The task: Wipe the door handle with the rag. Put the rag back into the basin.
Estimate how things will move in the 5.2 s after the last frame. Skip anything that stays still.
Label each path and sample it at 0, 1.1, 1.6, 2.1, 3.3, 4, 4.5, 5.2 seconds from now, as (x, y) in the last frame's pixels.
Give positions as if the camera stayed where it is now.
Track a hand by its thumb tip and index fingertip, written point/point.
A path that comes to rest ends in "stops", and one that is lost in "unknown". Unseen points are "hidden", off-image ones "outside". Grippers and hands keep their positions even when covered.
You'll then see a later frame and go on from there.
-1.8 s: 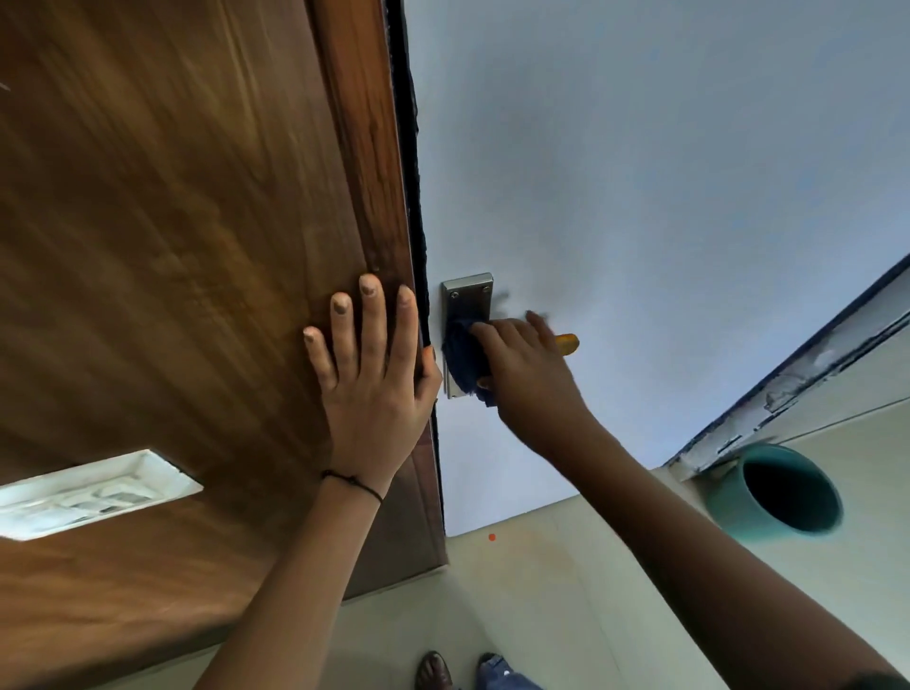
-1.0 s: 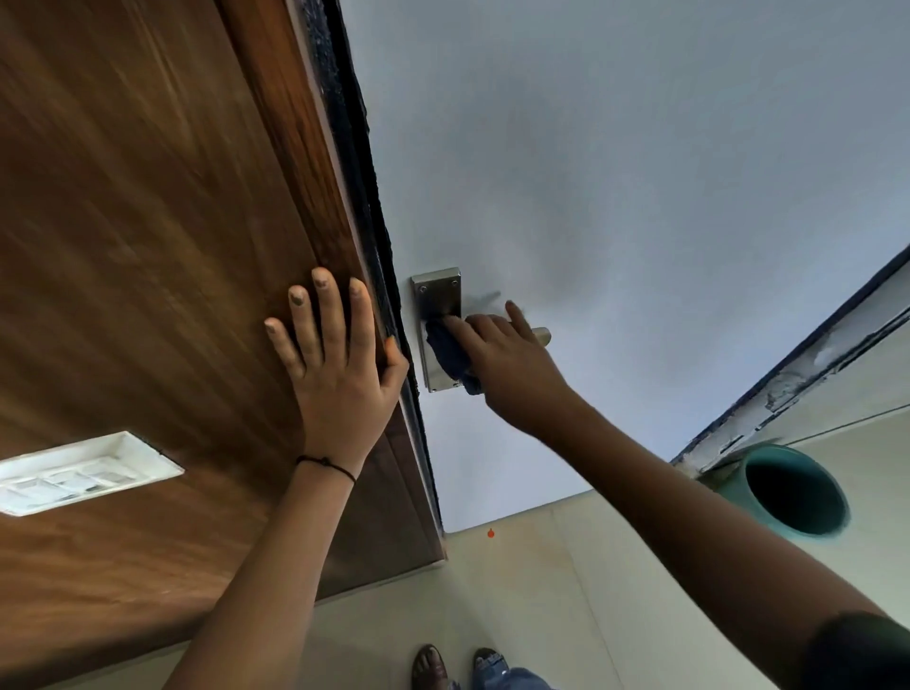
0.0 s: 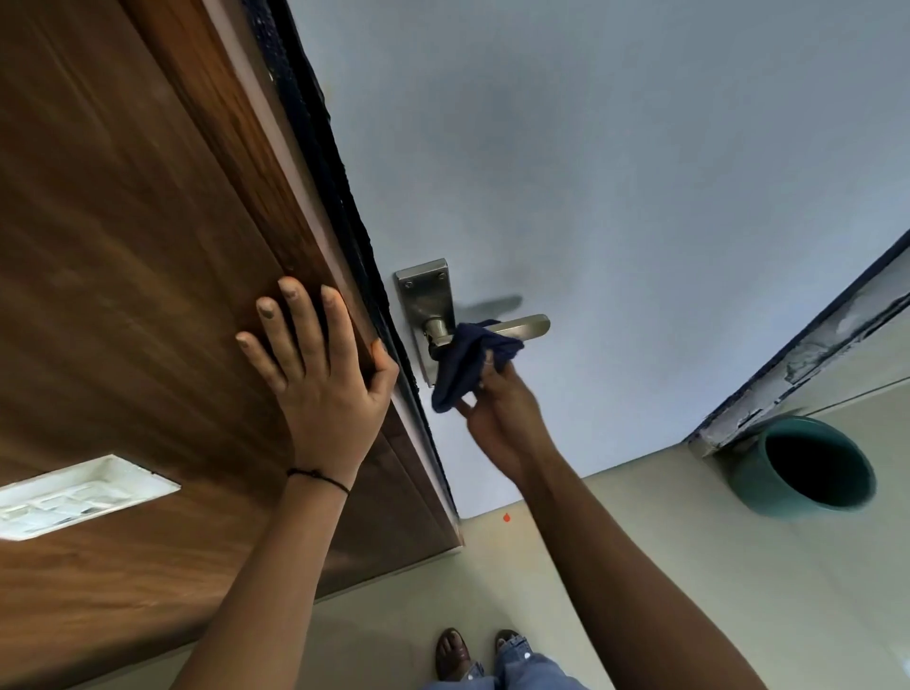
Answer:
dark blue rag: (469, 361) (486, 362) (453, 379) (501, 362) (564, 347) outside outside (795, 468)
left hand: (369, 334)/(320, 286) (371, 336)/(319, 289) (369, 336)/(317, 290) (370, 335)/(319, 289) (370, 340)/(320, 288) outside outside (774, 468)/(785, 469)
right hand: (485, 358)/(474, 335) (473, 370)/(492, 339) (442, 394)/(475, 365) (499, 385)/(511, 328) (556, 340)/(555, 328) outside outside (813, 477)/(813, 477)

